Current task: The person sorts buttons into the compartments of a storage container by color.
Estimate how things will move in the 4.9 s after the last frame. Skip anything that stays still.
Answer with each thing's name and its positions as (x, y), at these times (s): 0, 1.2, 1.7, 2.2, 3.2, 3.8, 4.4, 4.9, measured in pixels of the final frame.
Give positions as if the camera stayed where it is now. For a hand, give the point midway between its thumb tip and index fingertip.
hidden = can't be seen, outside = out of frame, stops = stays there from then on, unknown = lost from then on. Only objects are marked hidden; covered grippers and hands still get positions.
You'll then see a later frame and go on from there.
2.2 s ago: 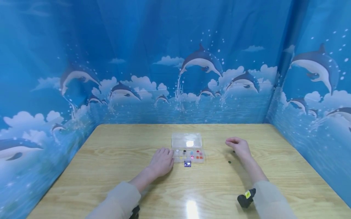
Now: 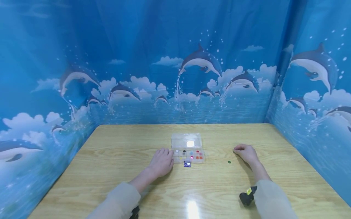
small dark green button: (234, 151) (233, 151) (233, 150) (234, 148) (221, 142) (209, 142) (199, 144) (192, 146)
right hand: (235, 150) (235, 152) (234, 149) (235, 148) (222, 141) (210, 143) (199, 145) (192, 147)

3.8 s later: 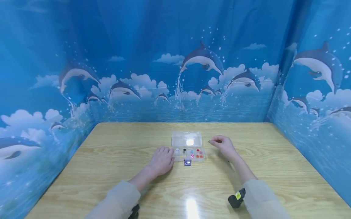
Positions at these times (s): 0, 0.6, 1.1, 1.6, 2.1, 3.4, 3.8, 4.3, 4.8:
small dark green button: (210, 141) (199, 143) (192, 145) (185, 146) (181, 147) (176, 156) stops
right hand: (210, 142) (200, 144) (193, 146) (185, 147) (181, 148) (181, 146) (190, 142) (202, 141) (218, 141)

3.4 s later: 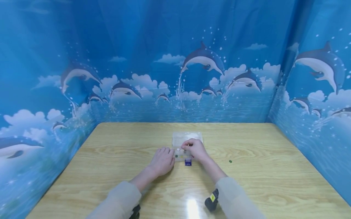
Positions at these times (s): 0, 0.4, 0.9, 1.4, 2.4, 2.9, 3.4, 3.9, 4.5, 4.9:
small dark green button: (230, 161) (230, 161) (230, 161) (230, 161) (230, 161) (230, 161) (230, 162) (230, 161) (224, 153) (219, 150)
right hand: (181, 147) (191, 143) (203, 141) (219, 141) (230, 157) (229, 161) (230, 161) (230, 160) (224, 153) (219, 150)

